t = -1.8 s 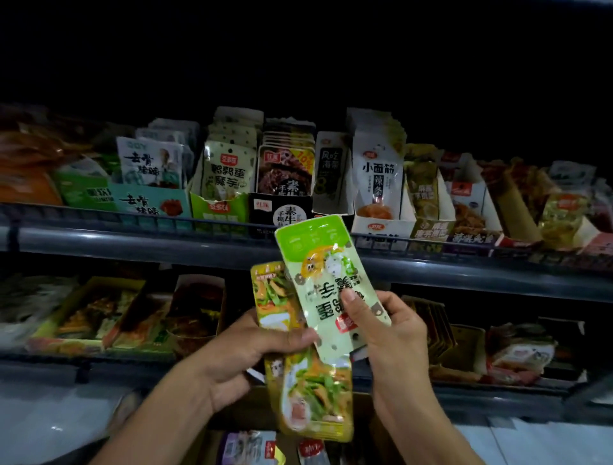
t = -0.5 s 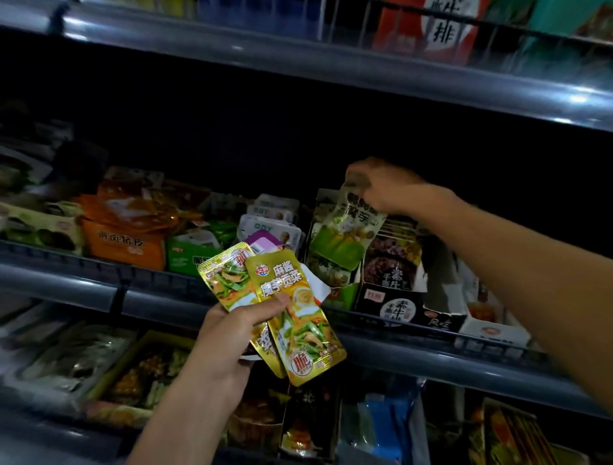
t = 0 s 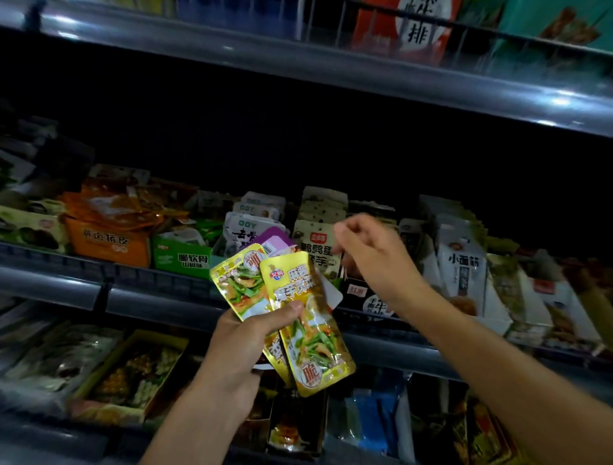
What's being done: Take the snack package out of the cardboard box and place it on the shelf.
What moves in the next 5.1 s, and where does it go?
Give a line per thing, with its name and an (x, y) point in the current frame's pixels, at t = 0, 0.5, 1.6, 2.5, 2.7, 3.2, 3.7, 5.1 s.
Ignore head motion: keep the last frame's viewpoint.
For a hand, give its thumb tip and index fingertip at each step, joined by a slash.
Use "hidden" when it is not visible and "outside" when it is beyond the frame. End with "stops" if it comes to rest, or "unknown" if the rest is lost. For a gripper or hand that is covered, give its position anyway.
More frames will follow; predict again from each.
yellow konjac snack packet: (306, 323) (413, 327) (402, 340) (541, 290) (517, 293) stops
yellow konjac snack packet: (247, 295) (359, 322) (388, 327) (535, 295) hidden hidden hidden hidden
purple and white squid snack packet: (278, 244) (368, 267) (366, 285) (382, 321) (391, 321) (431, 341) (436, 350) (560, 305)
white and pink pork trotter snack packet: hidden (354, 378) (398, 387) (404, 373) (410, 380) (386, 351) (406, 356) (473, 362)
left hand: (303, 310)/(297, 291) (390, 333)/(378, 315) (420, 353)/(406, 333) (405, 333)/(404, 323) (419, 338)/(411, 324) (397, 347)/(398, 338) (435, 359)/(432, 339) (454, 349)/(463, 335)
right hand: (333, 229)/(334, 229) (422, 329)/(418, 326) (428, 375)/(435, 338) (565, 261)/(563, 244) (514, 285)/(511, 253) (447, 342)/(449, 329) (497, 356)/(478, 342) (496, 340)/(489, 336)

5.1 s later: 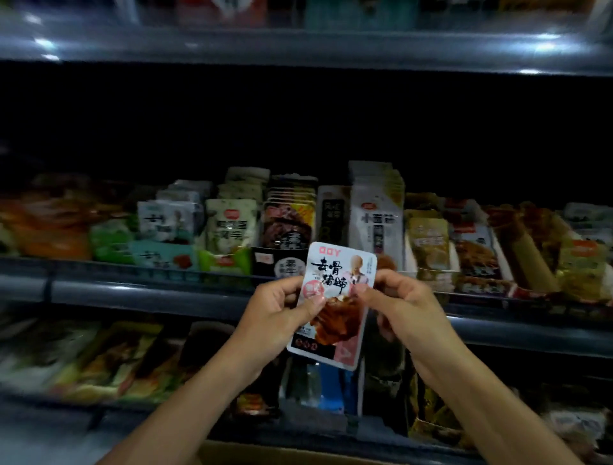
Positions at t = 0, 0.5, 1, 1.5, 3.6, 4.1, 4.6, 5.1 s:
white and pink pork trotter snack packet: (331, 305) (228, 297) (516, 287) outside hidden hidden hidden hidden
left hand: (317, 296)/(326, 282) (221, 289)/(229, 279) (448, 301)/(454, 267) (496, 312)/(496, 264) outside outside outside outside
right hand: (351, 282)/(343, 280) (251, 279)/(246, 280) (566, 277)/(566, 275) outside unknown

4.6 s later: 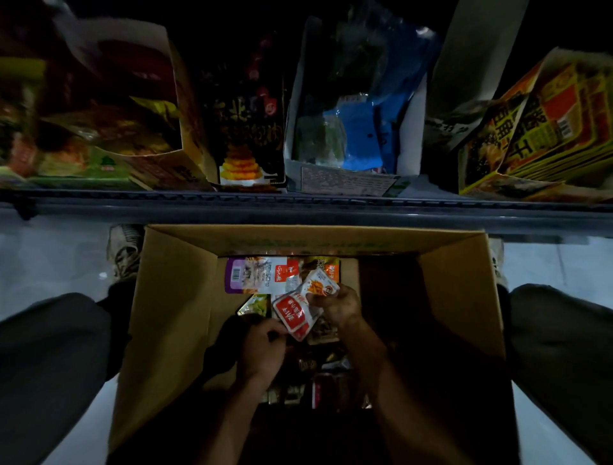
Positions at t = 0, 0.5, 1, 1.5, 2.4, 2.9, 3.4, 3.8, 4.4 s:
white spicy gluten strip packet: hidden hidden (395, 368) outside hidden hidden hidden hidden hidden
yellow konjac snack packet: hidden (361, 348) (403, 322) hidden hidden hidden hidden hidden hidden
bunch of red and white fish snack packets: (305, 303) (315, 311) (243, 235) (435, 135) hidden hidden hidden hidden hidden
left hand: (279, 338)/(289, 333) (307, 280)/(316, 276) (288, 237)/(279, 178) unknown
right hand: (309, 304)/(314, 297) (328, 304)/(322, 281) (466, 313)/(408, 290) unknown

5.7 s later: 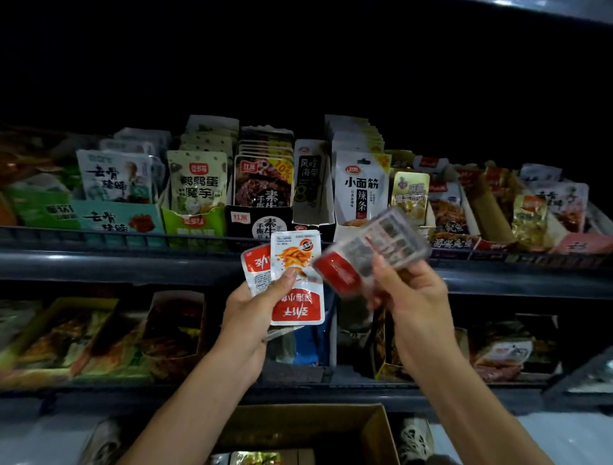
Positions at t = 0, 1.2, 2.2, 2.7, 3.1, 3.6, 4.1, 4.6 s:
bunch of red and white fish snack packets: (291, 280) (329, 343) (300, 344) (314, 359) (318, 370) (316, 322) (502, 270) (502, 172)
left hand: (296, 274)/(290, 270) (328, 333)/(323, 331) (281, 273)/(317, 289) unknown
right hand: (373, 267)/(368, 254) (342, 322)/(346, 321) (323, 307)/(331, 316) (317, 300)/(330, 284) (325, 294)/(317, 268) (331, 314)/(326, 294) (506, 263)/(499, 232) (498, 175)/(504, 170)

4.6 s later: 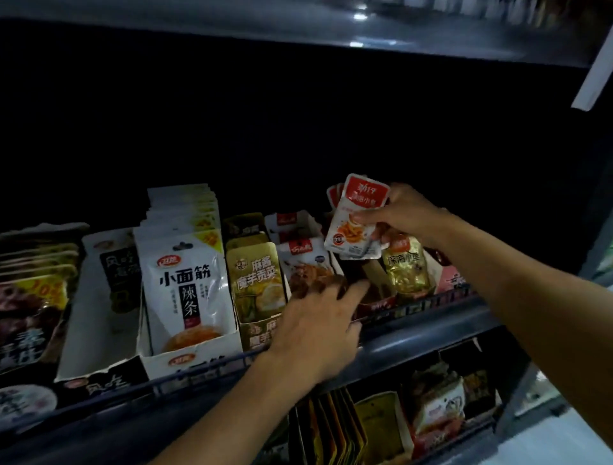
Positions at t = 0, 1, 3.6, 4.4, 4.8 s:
left hand: (363, 317)/(366, 276) (352, 329)/(364, 286) outside outside outside
right hand: (353, 222)/(359, 214) (346, 235)/(351, 201) outside outside outside

